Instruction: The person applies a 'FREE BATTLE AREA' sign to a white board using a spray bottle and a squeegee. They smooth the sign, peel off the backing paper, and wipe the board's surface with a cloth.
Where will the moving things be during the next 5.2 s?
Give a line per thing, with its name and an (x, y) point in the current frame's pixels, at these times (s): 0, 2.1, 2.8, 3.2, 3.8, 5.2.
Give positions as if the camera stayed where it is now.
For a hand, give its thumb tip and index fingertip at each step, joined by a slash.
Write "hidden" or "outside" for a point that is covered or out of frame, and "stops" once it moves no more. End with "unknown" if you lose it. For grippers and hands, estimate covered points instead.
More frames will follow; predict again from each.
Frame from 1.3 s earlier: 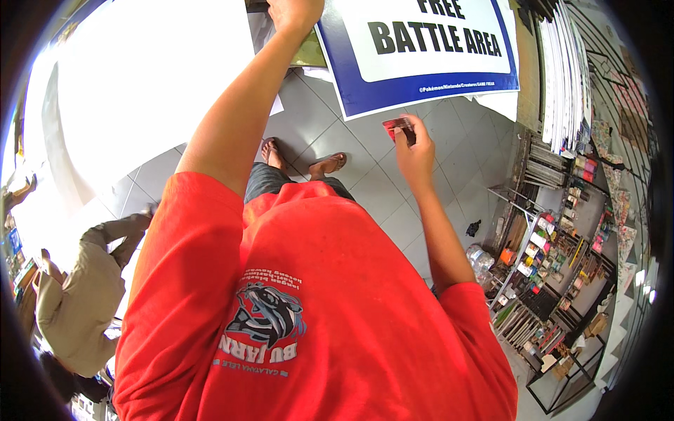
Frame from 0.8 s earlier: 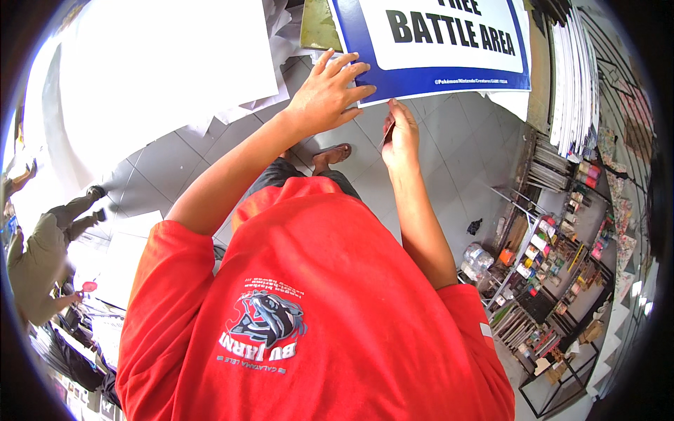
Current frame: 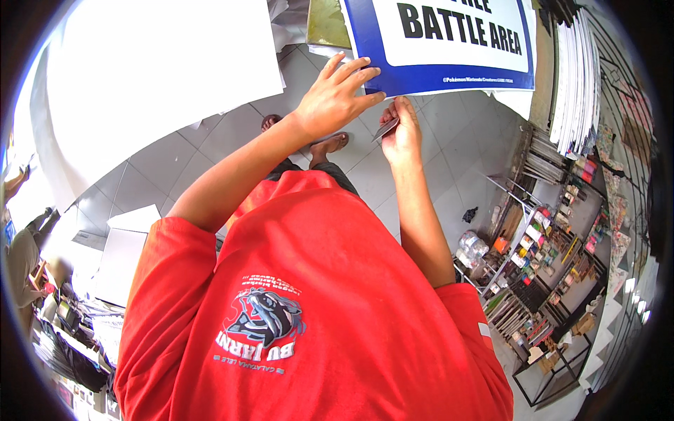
blue and white FREE BATTLE AREA sign board: (453, 13) (470, 4) stops
small red card squeegee: (385, 129) (404, 95) (404, 95) (391, 83) (401, 94) (449, 186)
left hand: (364, 104)/(381, 95) (573, 223)/(588, 211) (393, 93)/(386, 79) (381, 87)/(372, 75) (389, 94)/(387, 91) (306, 183)/(296, 180)
right hand: (399, 97)/(395, 99) (402, 195)/(398, 197) (392, 199)/(404, 203) (394, 195)/(407, 204) (399, 190)/(410, 198) (445, 184)/(443, 178)

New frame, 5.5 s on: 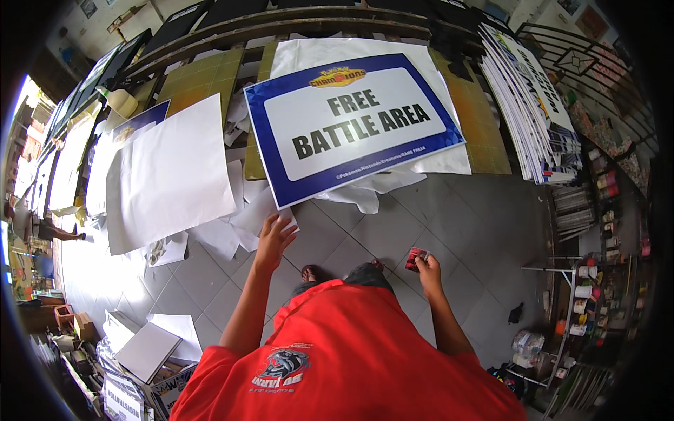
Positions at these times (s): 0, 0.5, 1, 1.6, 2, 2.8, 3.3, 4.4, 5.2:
blue and white FREE BATTLE AREA sign board: (356, 121) (358, 110) (361, 97) (364, 100) (361, 100) (361, 100) (365, 100) (364, 100) (352, 94)
small red card squeegee: (417, 260) (426, 221) (435, 184) (289, 96) (278, 147) (312, 127) (332, 124) (363, 137) (290, 51)
left hand: (279, 219)/(281, 217) (266, 195)/(259, 188) (268, 150)/(264, 146) (273, 123)/(278, 108) (275, 125)/(280, 113) (273, 125)/(280, 113) (272, 125)/(279, 113) (268, 126)/(276, 115) (269, 128)/(271, 110)
right hand: (416, 258)/(414, 254) (424, 223)/(421, 222) (436, 189)/(433, 187) (302, 100)/(300, 100) (295, 155)/(290, 150) (324, 137)/(319, 134) (345, 132)/(341, 130) (376, 142)/(372, 141) (296, 57)/(295, 56)

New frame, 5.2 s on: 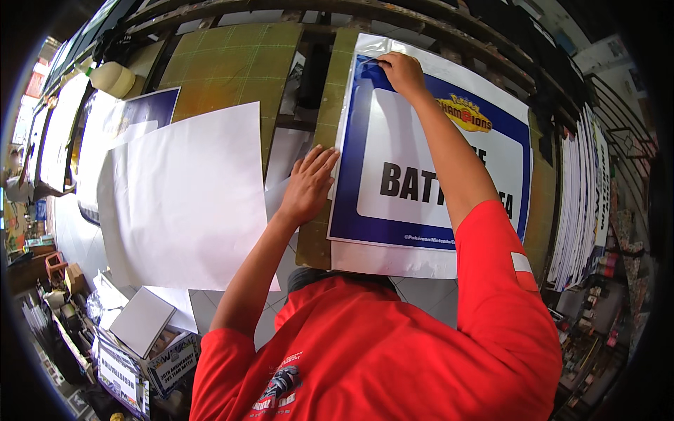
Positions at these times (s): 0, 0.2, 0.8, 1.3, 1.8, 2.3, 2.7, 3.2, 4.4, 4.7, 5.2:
blue and white FREE BATTLE AREA sign board: (448, 163) (449, 165) (454, 182) (454, 179) (455, 178) (452, 181) (455, 179) (453, 180) (445, 178) (445, 176) (440, 175)
small red card squeegee: (379, 61) (367, 75) (360, 129) (353, 208) (361, 283) (386, 94) (383, 220) (382, 245) (419, 274) (426, 208) (423, 270)
left hand: (330, 179)/(336, 153) (328, 179)/(334, 151) (334, 132)/(342, 112) (342, 113)/(356, 98) (344, 113)/(356, 97) (341, 112)/(356, 98) (343, 115)/(355, 100) (364, 87)/(365, 78) (363, 98)/(362, 77) (363, 98)/(364, 76) (358, 96)/(358, 75)
right hand: (380, 65)/(378, 61) (372, 77)/(369, 76) (363, 131)/(361, 130) (365, 209)/(359, 203) (374, 279)/(369, 274) (388, 96)/(385, 93) (397, 222)/(389, 216) (394, 248)/(389, 242) (429, 274)/(425, 269) (435, 219)/(430, 213) (436, 268)/(431, 262)

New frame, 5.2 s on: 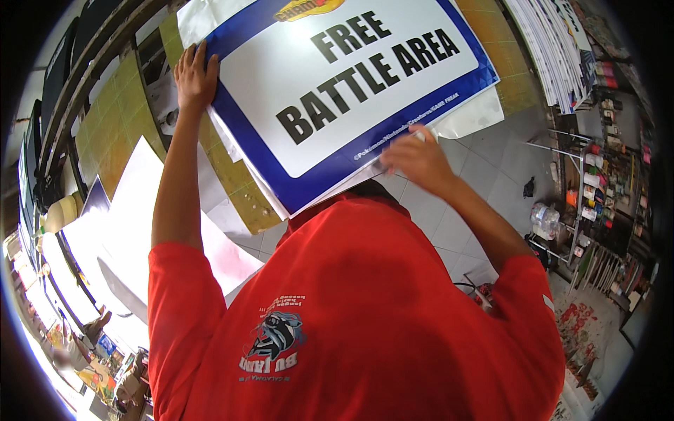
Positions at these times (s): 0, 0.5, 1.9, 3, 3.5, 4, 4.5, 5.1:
blue and white FREE BATTLE AREA sign board: (356, 58) (352, 62) hidden (334, 69) (332, 63) (320, 69) (324, 58) (320, 16)
small red card squeegee: (383, 165) (402, 132) (464, 128) (479, 115) (497, 65) (486, 45) (496, 53) (496, 53)
right hand: (397, 155)/(386, 152) (418, 128)/(410, 127) (477, 115)/(478, 99) (485, 103)/(483, 107) (506, 67)/(507, 62) (488, 53)/(494, 43) (465, 55)/(466, 57) (487, 41)/(480, 29)

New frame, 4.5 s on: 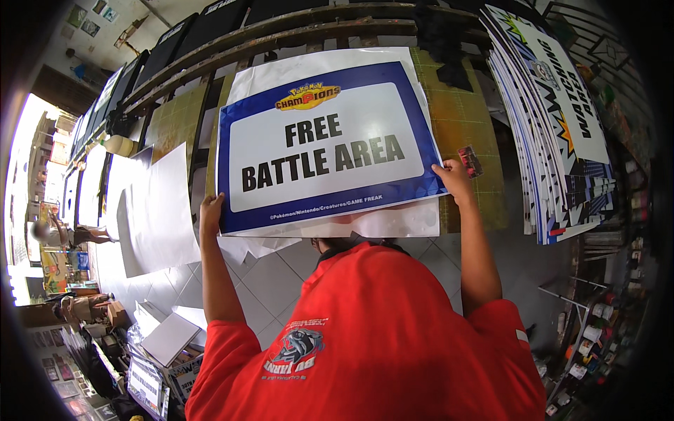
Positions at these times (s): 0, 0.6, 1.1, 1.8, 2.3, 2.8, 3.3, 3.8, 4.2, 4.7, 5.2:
blue and white FREE BATTLE AREA sign board: (318, 145) (317, 111) (296, 60) (206, 105) (224, 206) (226, 221) (231, 243) (265, 254) (264, 252) (187, 235) (202, 218)
left hand: (221, 195)/(220, 200) (201, 190)/(202, 188) (161, 203)/(160, 190) (68, 279)/(80, 268) (118, 329)/(126, 327) (129, 339)/(129, 327) (151, 348)/(148, 339) (154, 300)/(159, 295) (151, 287)/(155, 280) (150, 324)/(149, 313) (170, 338)/(175, 323)
right hand: (432, 166)/(438, 168) (454, 150)/(453, 139) (460, 100)/(457, 85) (549, 8)/(522, 18) (450, 55)/(448, 85) (422, 79)/(405, 95) (341, 100)/(328, 105) (284, 110)/(294, 115) (408, 162)/(413, 136) (273, 280)/(269, 264) (274, 263)/(271, 250)

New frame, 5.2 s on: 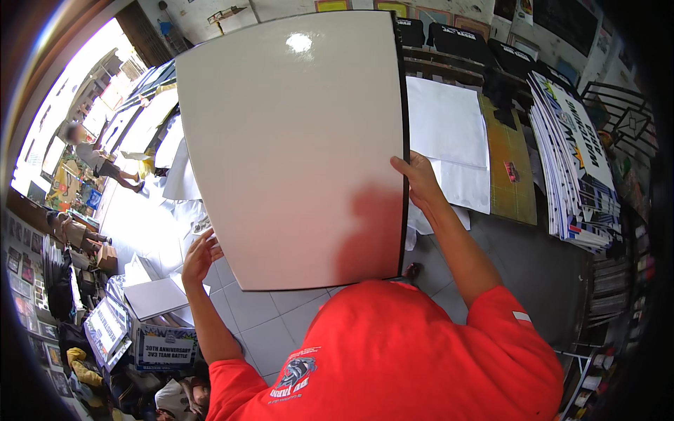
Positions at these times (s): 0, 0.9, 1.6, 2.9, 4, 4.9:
blue and white FREE BATTLE AREA sign board: (300, 147) (305, 165) (303, 83) (260, 58) (330, 95) (311, 81)
black cloth: (500, 95) (500, 95) (500, 95) (503, 105) (465, 132) (508, 97)
left hand: (204, 239)/(217, 230) (232, 223)/(238, 220) (213, 167)/(215, 148) (216, 99)/(212, 106) (273, 107)/(273, 108) (255, 116)/(252, 119)
right hand: (392, 158)/(387, 155) (394, 171)/(388, 167) (381, 116)/(362, 114) (509, 98)/(515, 99) (457, 147)/(467, 123) (512, 78)/(511, 69)

